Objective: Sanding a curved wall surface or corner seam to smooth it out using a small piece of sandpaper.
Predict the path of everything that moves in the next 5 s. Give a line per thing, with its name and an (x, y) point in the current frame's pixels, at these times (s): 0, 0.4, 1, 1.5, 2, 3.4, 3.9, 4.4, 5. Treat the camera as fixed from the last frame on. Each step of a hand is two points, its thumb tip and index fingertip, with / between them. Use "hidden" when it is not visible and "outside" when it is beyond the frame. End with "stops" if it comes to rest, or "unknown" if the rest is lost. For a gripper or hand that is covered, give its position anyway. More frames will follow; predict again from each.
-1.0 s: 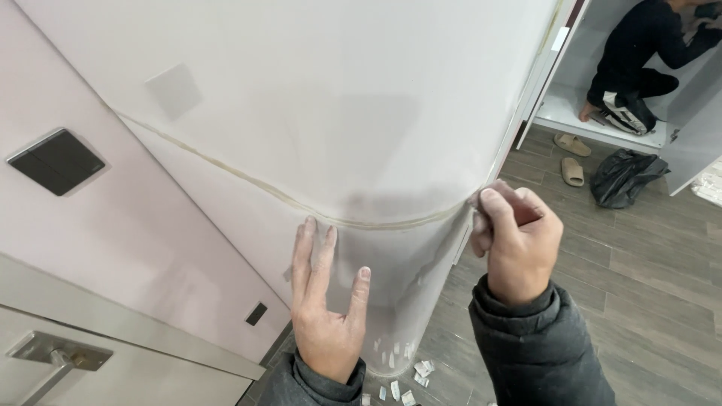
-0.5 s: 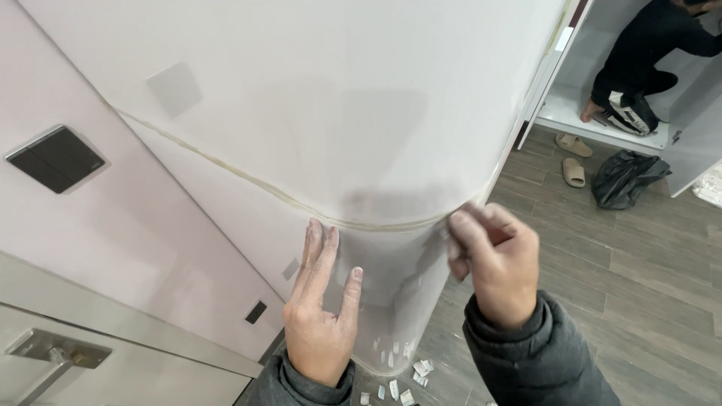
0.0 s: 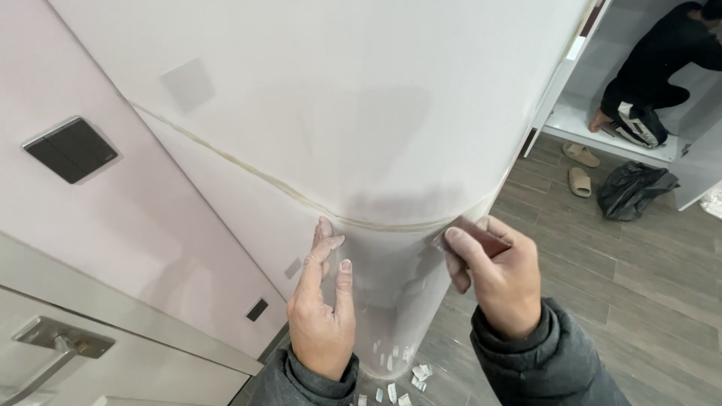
small folded brown sandpaper: (476, 236) (485, 218) (493, 216) (494, 216) (471, 228) (466, 233) (481, 227) (491, 225) (479, 225)
left hand: (341, 266)/(344, 241) (339, 265)/(345, 245) (337, 265)/(349, 251) (340, 268)/(353, 258) (339, 267)/(353, 259) (341, 268)/(355, 259) (340, 269)/(353, 258) (342, 270)/(356, 261) (346, 268)/(358, 261)
right hand: (450, 229)/(447, 248) (469, 214)/(466, 235) (472, 204)/(473, 233) (477, 207)/(473, 227) (451, 226)/(445, 242) (448, 232)/(443, 237) (466, 219)/(460, 243) (476, 216)/(473, 239) (465, 219)/(456, 230)

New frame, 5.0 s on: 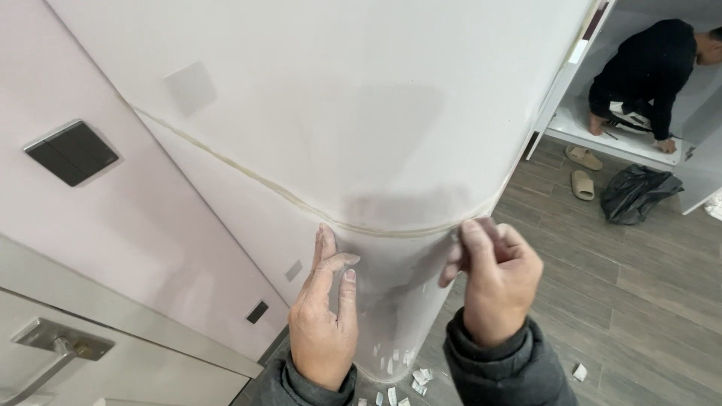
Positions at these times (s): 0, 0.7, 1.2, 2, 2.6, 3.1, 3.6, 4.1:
small folded brown sandpaper: (483, 232) (458, 240) (419, 252) (485, 233) (469, 244) (441, 247) (430, 248) (497, 231)
left hand: (347, 274)/(360, 266) (341, 272)/(357, 272) (334, 270)/(354, 273) stops
right hand: (468, 226)/(459, 237) (441, 234)/(433, 242) (404, 250)/(400, 267) (472, 222)/(470, 255) (452, 229)/(456, 267) (427, 237)/(426, 260) (411, 243)/(421, 264) (483, 224)/(492, 231)

